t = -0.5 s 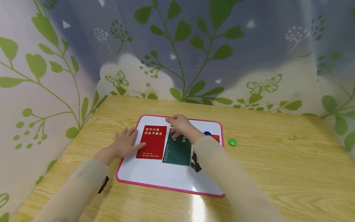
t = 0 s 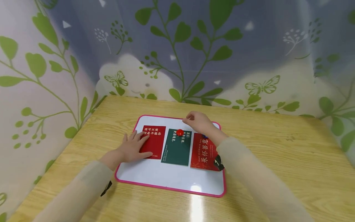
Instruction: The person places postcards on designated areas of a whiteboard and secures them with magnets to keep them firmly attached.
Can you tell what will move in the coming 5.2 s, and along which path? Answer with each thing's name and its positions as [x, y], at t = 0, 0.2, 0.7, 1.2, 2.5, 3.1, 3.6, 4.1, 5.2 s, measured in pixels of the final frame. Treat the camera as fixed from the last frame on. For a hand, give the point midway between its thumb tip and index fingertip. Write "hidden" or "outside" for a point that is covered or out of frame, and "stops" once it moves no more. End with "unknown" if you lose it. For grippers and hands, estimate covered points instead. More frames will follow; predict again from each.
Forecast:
green round magnet: [231, 143] [231, 143] [231, 143] [231, 143] [227, 137] [206, 126] [176, 122] [163, 126] hidden
right hand: [184, 119] [195, 120] [221, 126] [229, 135] [224, 137] [204, 126] [176, 122] [164, 125] unknown

